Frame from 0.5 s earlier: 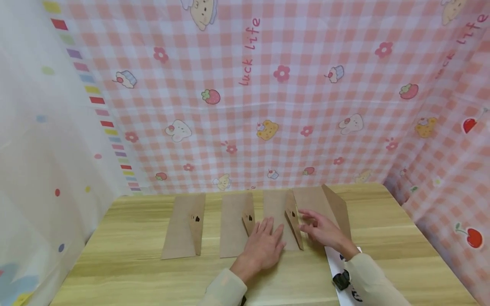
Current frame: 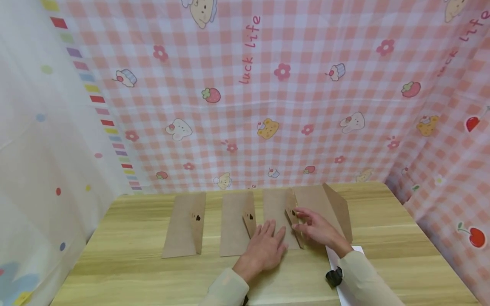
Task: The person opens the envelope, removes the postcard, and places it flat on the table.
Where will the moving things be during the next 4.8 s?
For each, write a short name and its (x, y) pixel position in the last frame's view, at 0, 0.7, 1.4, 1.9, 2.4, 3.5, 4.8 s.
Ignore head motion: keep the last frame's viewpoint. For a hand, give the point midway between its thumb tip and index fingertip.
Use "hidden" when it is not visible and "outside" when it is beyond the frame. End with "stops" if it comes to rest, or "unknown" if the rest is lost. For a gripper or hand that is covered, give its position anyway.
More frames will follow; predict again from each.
right hand: (289, 215) (287, 216) (287, 216) (288, 216) (288, 215) (296, 212) (303, 214)

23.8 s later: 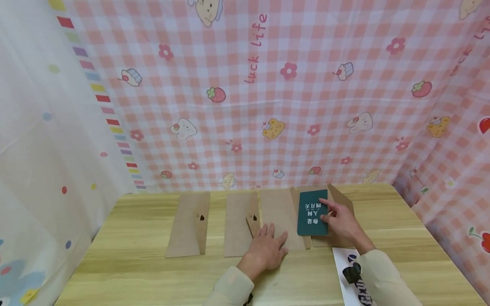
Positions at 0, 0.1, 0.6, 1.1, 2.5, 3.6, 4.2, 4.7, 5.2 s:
teal postcard with white Chinese text: (312, 212) (314, 212) (315, 212) (318, 213) (321, 223) (320, 239) (320, 243) (319, 252) (318, 254)
right hand: (316, 205) (316, 205) (318, 204) (320, 205) (323, 212) (321, 224) (322, 228) (320, 230) (318, 232)

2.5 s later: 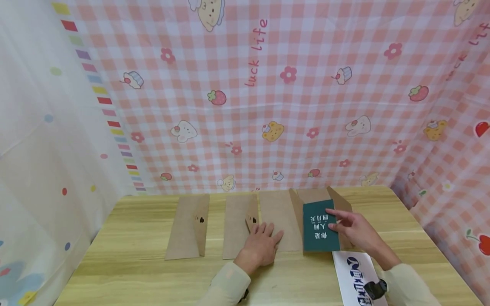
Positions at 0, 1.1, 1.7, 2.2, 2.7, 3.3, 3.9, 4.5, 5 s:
teal postcard with white Chinese text: (320, 225) (319, 241) (319, 245) (319, 254) (317, 256) (315, 262) (313, 266) (312, 272) (309, 279)
right hand: (322, 214) (320, 225) (321, 230) (319, 232) (317, 234) (315, 240) (313, 244) (311, 249) (309, 255)

